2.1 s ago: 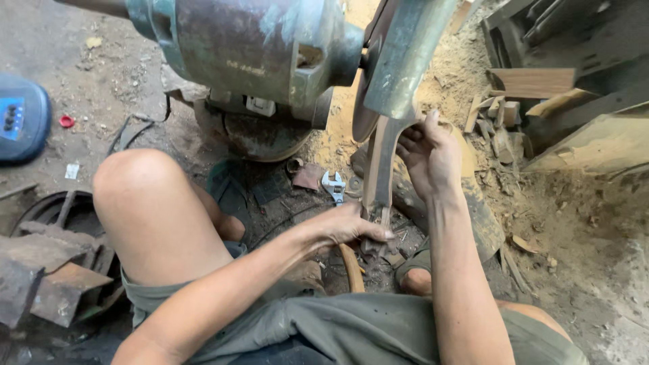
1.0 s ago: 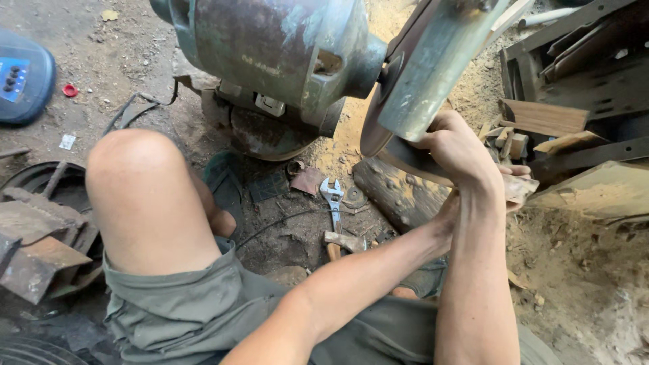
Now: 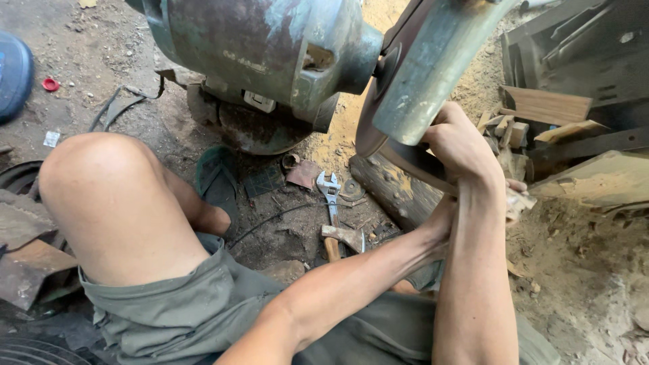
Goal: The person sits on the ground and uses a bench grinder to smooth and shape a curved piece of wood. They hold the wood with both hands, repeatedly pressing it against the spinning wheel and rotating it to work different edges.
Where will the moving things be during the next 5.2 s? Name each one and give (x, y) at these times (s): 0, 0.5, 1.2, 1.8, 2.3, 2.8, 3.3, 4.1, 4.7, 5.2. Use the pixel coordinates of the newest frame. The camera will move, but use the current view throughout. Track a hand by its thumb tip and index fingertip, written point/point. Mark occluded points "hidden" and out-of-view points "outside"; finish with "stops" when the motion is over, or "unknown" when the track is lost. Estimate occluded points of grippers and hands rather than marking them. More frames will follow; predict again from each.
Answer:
curved wooden handle: (436, 172) (416, 191) (379, 191) (385, 161) (383, 160) (369, 153) (371, 155) (363, 171) (372, 195) (368, 199)
left hand: (498, 203)/(502, 206) (455, 234)/(457, 234) (385, 245)/(389, 249) (370, 222)/(360, 220) (365, 215)/(360, 224) (371, 183)/(368, 190) (377, 170)/(371, 178) (368, 208)/(365, 220) (369, 252)/(369, 258) (369, 228)/(376, 216)
right hand: (412, 129)/(401, 117) (406, 135)/(398, 133) (402, 120)/(394, 120) (449, 110)/(430, 104) (412, 134)/(400, 124) (388, 127)/(384, 114) (389, 115)/(385, 107) (373, 146)/(370, 130) (393, 178)/(392, 157) (387, 178)/(384, 160)

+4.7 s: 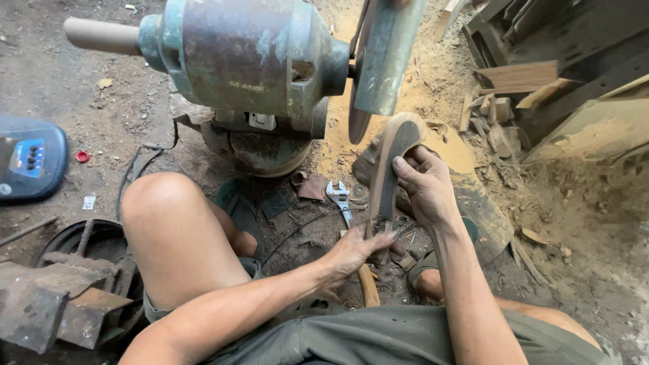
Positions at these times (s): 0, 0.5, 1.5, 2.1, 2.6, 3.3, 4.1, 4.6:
curved wooden handle: (384, 182) (381, 186) (370, 186) (360, 177) (380, 180) (390, 179) (362, 191) (370, 189)
left hand: (393, 234)/(395, 242) (388, 211)/(393, 202) (380, 206)/(369, 209) (373, 192)/(360, 201) (394, 193)/(385, 205) (409, 188)/(404, 196) (310, 205)/(322, 177) (330, 205)/(334, 181)
right hand: (399, 162)/(394, 146) (393, 163)/(387, 150) (400, 148)/(393, 135) (385, 141)/(376, 133) (389, 140)/(382, 129) (391, 134)/(382, 123) (429, 164)/(408, 162) (445, 160)/(416, 154)

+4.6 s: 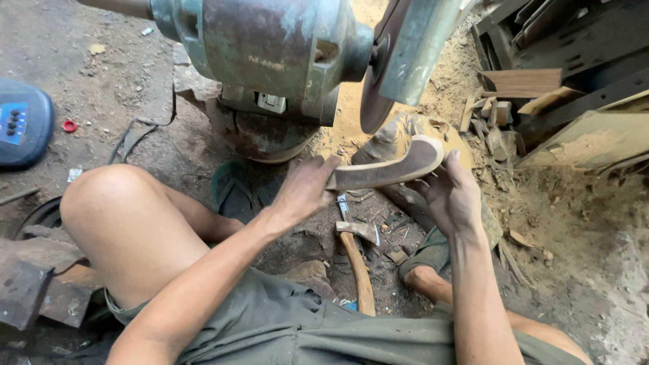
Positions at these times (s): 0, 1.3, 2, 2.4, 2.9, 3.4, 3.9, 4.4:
curved wooden handle: (375, 175) (376, 163) (392, 174) (396, 183) (398, 194) (395, 188) (389, 169) (394, 175)
left hand: (331, 189)/(337, 165) (368, 184)/(366, 167) (401, 209)/(393, 205) (412, 231)/(404, 224) (417, 242)/(420, 255) (407, 222)/(412, 238) (356, 204)/(349, 179) (371, 221)/(378, 203)
right hand: (457, 152)/(427, 144) (406, 143)/(398, 122) (405, 137)/(395, 121) (405, 138)/(398, 118) (404, 137)/(401, 119) (404, 130)/(401, 129) (440, 136)/(424, 122) (432, 149)/(438, 132)

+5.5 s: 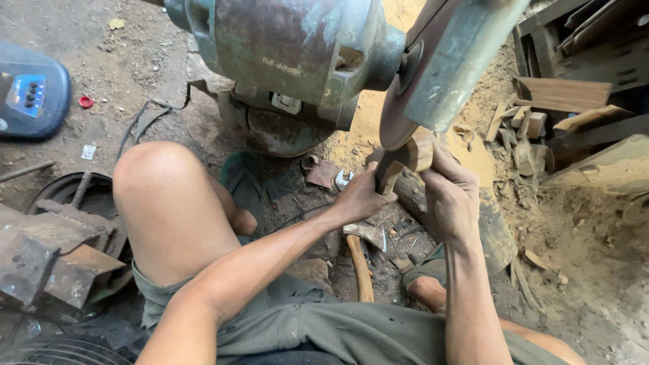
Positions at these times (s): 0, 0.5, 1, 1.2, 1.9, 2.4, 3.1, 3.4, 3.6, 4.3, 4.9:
curved wooden handle: (390, 170) (400, 183) (407, 202) (406, 205) (395, 173) (405, 191) (439, 174) (453, 170) (453, 167) (443, 177) (427, 194)
left hand: (395, 198)/(384, 176) (413, 220)/(406, 208) (416, 245)/(415, 246) (414, 249)/(415, 257) (390, 217)/(372, 188) (403, 235)/(402, 202) (469, 201)/(470, 192) (482, 190)/(480, 180) (486, 185)/(483, 175) (475, 199)/(478, 199) (441, 217)/(443, 219)
right hand: (421, 170)/(422, 133) (422, 169)/(424, 131) (423, 154)/(422, 125) (421, 150)/(422, 123) (452, 156)/(451, 140) (445, 166)/(441, 145) (433, 131)/(420, 129) (434, 130)/(426, 131) stops

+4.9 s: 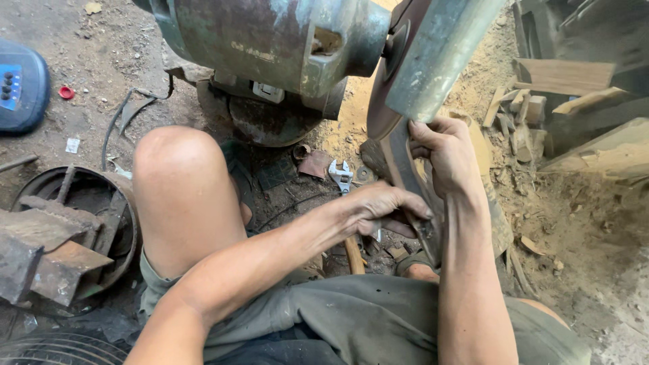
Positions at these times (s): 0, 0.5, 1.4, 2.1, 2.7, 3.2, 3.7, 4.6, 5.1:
curved wooden handle: (410, 186) (396, 184) (437, 156) (446, 146) (426, 171) (391, 178) (390, 173) (393, 161) (405, 145)
left hand: (424, 209)/(426, 210) (404, 197)/(405, 199) (467, 170)/(467, 165) (483, 148)/(478, 148) (449, 197)/(450, 197) (401, 196)/(400, 198) (393, 208)/(394, 200) (393, 194)/(390, 160) (411, 163)/(401, 147)
right hand: (412, 123)/(405, 124) (422, 113)/(411, 118) (421, 114)/(412, 120) (419, 117)/(409, 107) (414, 115)/(407, 120) (419, 114)/(410, 118) (466, 125)/(432, 130) (417, 178)/(420, 144) (403, 158)/(414, 128)

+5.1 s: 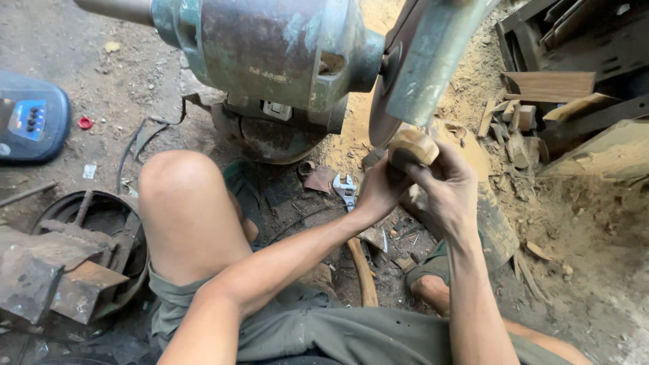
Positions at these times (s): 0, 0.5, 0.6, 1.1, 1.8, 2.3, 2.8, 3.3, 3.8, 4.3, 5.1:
curved wooden handle: (411, 157) (411, 148) (412, 148) (421, 153) (435, 157) (422, 182) (423, 185) (440, 182) (442, 185) (410, 186) (387, 190)
left hand: (417, 174)/(406, 160) (430, 157)/(443, 157) (436, 158)/(450, 155) (439, 160)/(453, 164) (441, 177)/(425, 157) (445, 198)/(442, 199) (443, 180)/(443, 182) (454, 171)/(455, 164) (458, 169)/(461, 164) (434, 181)/(431, 182) (413, 189)/(408, 189)
right hand: (410, 169)/(419, 141) (409, 161)/(409, 129) (410, 160)/(405, 130) (413, 157)/(411, 128) (443, 152)/(457, 125) (433, 148)/(429, 131) (419, 135)/(411, 122) (415, 138)/(408, 131) (413, 138)/(407, 134) (417, 135)/(410, 123) (414, 142)/(406, 128)

